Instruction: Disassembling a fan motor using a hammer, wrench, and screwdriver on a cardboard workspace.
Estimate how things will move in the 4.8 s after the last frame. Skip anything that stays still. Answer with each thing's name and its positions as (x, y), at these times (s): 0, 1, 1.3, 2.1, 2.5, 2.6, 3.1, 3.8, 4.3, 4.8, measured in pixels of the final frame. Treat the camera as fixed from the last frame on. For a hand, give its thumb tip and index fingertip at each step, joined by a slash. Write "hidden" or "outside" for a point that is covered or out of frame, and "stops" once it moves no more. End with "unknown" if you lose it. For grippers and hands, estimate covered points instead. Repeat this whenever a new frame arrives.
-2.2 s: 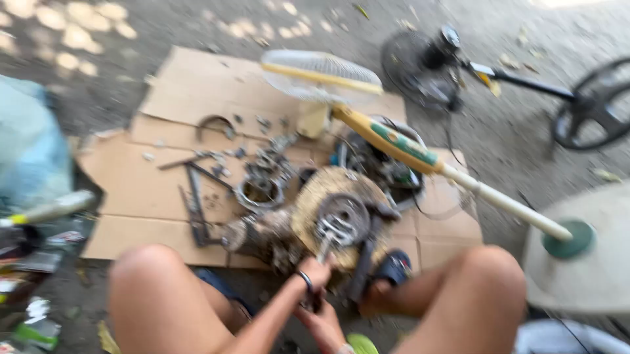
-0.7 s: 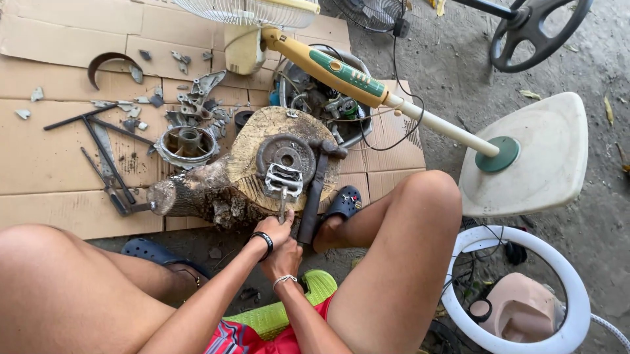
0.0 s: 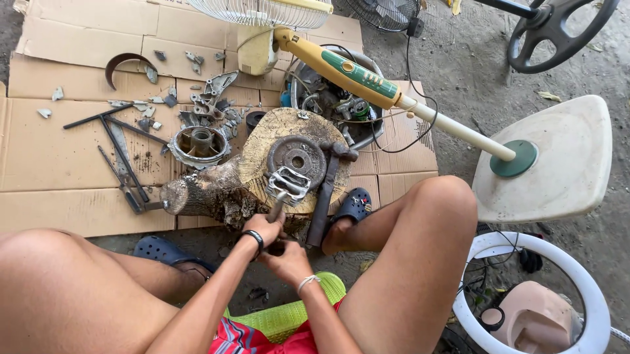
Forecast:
silver locking pliers: (275, 214) (260, 218) (261, 215) (262, 208) (268, 212) (267, 207) (267, 204) (270, 210) stops
metal bicycle pedal: (288, 185) (283, 176) (284, 179) (290, 181) (296, 176) (300, 173) (297, 177) (295, 182) (290, 181) (288, 183)
left hand: (284, 214)/(281, 231) (261, 230)/(258, 223) (267, 233)/(255, 218) (262, 222)/(263, 207) (284, 223)/(272, 206) (278, 220)/(271, 203) (271, 208)/(270, 214) (283, 211)/(279, 241) (277, 223)/(266, 236) (276, 222)/(268, 239)
right hand: (263, 253)/(269, 254) (294, 178)/(298, 179) (294, 183)/(299, 184) (303, 183)/(301, 185) (314, 175)/(310, 177) (318, 174)/(313, 174) (314, 178)/(312, 176) (309, 180)/(305, 181) (309, 181)/(305, 184) (307, 180)/(303, 186)

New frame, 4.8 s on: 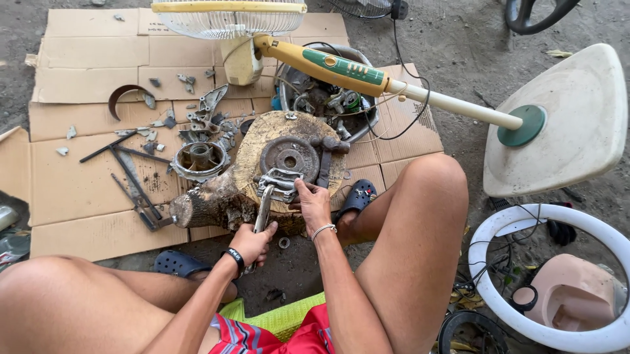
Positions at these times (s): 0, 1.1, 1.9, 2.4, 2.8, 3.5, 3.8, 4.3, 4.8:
silver locking pliers: (263, 214) (244, 198) (253, 195) (258, 188) (265, 193) (264, 198) (265, 192) (263, 200) (264, 209)
metal bicycle pedal: (281, 185) (267, 162) (277, 168) (270, 164) (284, 166) (285, 174) (284, 170) (263, 180) (268, 189)
ball-peen hammer: (325, 171) (325, 171) (323, 176) (323, 189) (302, 166) (308, 162) (299, 155) (306, 169) (288, 192)
left hand: (274, 225)/(268, 242) (257, 215)/(252, 226) (241, 209)/(231, 200) (246, 209)/(243, 204) (247, 213)/(246, 204) (238, 202)/(238, 208) (240, 200)/(238, 207) (238, 203)/(239, 211) (237, 205)/(241, 211)
right hand: (299, 180)/(297, 186) (315, 165)/(309, 172) (309, 203)/(326, 203) (310, 207)/(314, 214) (299, 184)/(305, 190) (320, 195)/(324, 212) (312, 202)/(318, 209) (334, 202)/(345, 220) (312, 209)/(325, 211)

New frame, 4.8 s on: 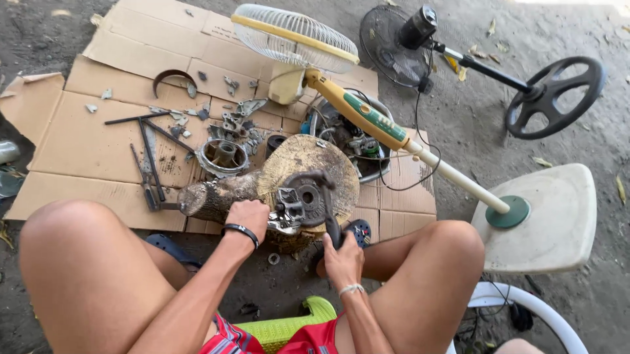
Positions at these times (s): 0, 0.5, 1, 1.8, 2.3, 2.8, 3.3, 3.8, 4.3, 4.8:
silver locking pliers: (280, 222) (279, 216) (285, 214) (264, 193) (261, 194) (260, 194) (266, 224) (261, 230) (259, 224) (269, 214)
metal bicycle pedal: (289, 205) (286, 203) (307, 190) (299, 197) (301, 201) (301, 201) (301, 201) (299, 198) (302, 199) (298, 204)
left hand: (256, 212)/(258, 219) (255, 208)/(256, 215) (258, 220)/(259, 218) (272, 201)/(272, 212) (276, 209)/(266, 217) (273, 221)/(258, 208) (267, 238)/(268, 227) (256, 249)/(260, 234) (252, 245)/(257, 230) (260, 234)/(268, 225)
right hand: (327, 235)/(338, 239) (303, 227)/(315, 216) (312, 195)/(307, 199) (285, 219)/(294, 207) (276, 234)/(277, 234) (281, 235)/(284, 233) (278, 253)/(281, 260) (299, 204)/(315, 186) (309, 199)/(314, 192) (308, 209)/(314, 201)

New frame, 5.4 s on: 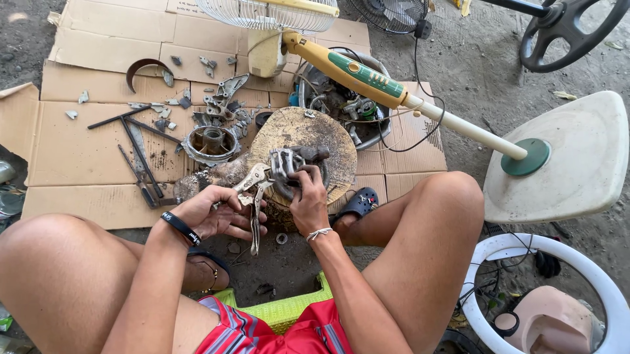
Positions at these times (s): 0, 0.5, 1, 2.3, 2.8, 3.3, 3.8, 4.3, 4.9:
silver locking pliers: (254, 197) (252, 203) (252, 214) (259, 197) (260, 193) (247, 178) (269, 190) (269, 198) (267, 197)
metal bicycle pedal: (286, 165) (279, 179) (283, 184) (284, 167) (276, 162) (248, 142) (270, 158) (280, 170) (277, 168)
left hand: (239, 210)/(251, 203) (244, 218)/(253, 213) (245, 234)/(253, 232) (270, 209)/(249, 226) (272, 200)/(258, 226) (251, 173)/(261, 204) (293, 204)/(282, 209) (293, 212)/(273, 217) (293, 220)/(288, 220)
right hand: (294, 184)/(288, 177) (288, 192)/(293, 159) (291, 178)/(294, 172) (290, 167)/(292, 159) (289, 171)/(299, 160) (250, 217)/(258, 210) (271, 226)/(273, 227) (261, 227)/(265, 231) (260, 224)/(264, 226)

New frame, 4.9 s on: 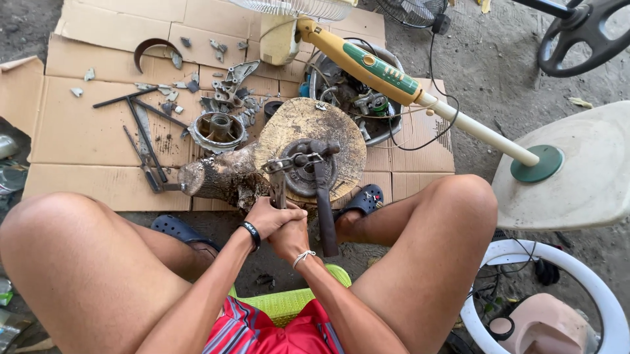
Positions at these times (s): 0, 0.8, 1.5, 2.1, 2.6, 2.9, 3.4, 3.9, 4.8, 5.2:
silver locking pliers: (279, 191) (276, 184) (244, 170) (243, 169) (245, 172) (246, 171) (279, 186) (286, 180) (300, 184) (299, 184)
metal bicycle pedal: (292, 162) (275, 152) (215, 127) (214, 126) (221, 129) (228, 127) (279, 159) (300, 149) (317, 159) (318, 158)
left hand: (304, 215)/(298, 215) (300, 184)/(292, 198) (262, 161)/(268, 177) (255, 161)/(263, 175) (257, 165)/(264, 178) (263, 163)/(269, 179) (302, 182)/(290, 197) (313, 190)/(299, 197) (319, 194)/(306, 199) (318, 195)/(301, 201)
right hand: (270, 218)/(274, 219) (269, 222)/(272, 213) (273, 205)/(269, 216) (272, 209)/(259, 221) (260, 221)/(267, 220) (257, 222)/(270, 209) (272, 212)/(276, 215) (275, 216)/(275, 215) (291, 209)/(297, 219) (287, 207)/(292, 216)

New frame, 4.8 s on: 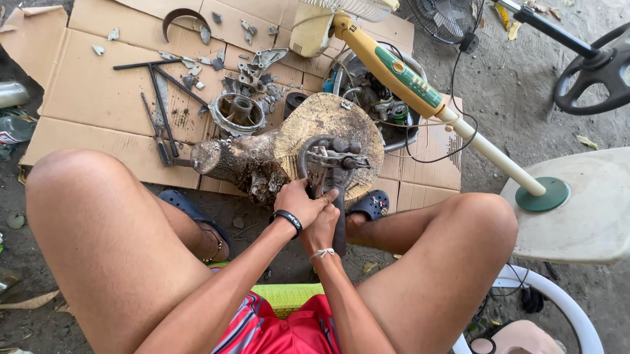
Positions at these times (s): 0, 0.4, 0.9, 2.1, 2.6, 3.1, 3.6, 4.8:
silver locking pliers: (315, 181) (315, 181) (312, 182) (296, 175) (295, 166) (297, 156) (302, 170) (289, 171)
metal bicycle pedal: (337, 158) (338, 157) (332, 160) (321, 162) (322, 160) (325, 152) (327, 160) (316, 162)
ball-peen hammer: (338, 195) (338, 195) (338, 195) (378, 204) (366, 210) (389, 192) (442, 170) (345, 210)
left hand: (335, 194)/(318, 196) (333, 194)/(313, 197) (329, 194)/(311, 199) (287, 194)/(282, 198) (281, 181)/(277, 184) (278, 170)/(274, 169) (300, 191)/(291, 188) (286, 193)/(275, 180)
right hand: (303, 204)/(307, 215) (300, 202)/(303, 212) (286, 210)/(293, 208) (351, 220)/(350, 226) (349, 217)/(347, 230) (369, 204)/(369, 211) (405, 192)/(402, 198) (335, 215)/(333, 223)

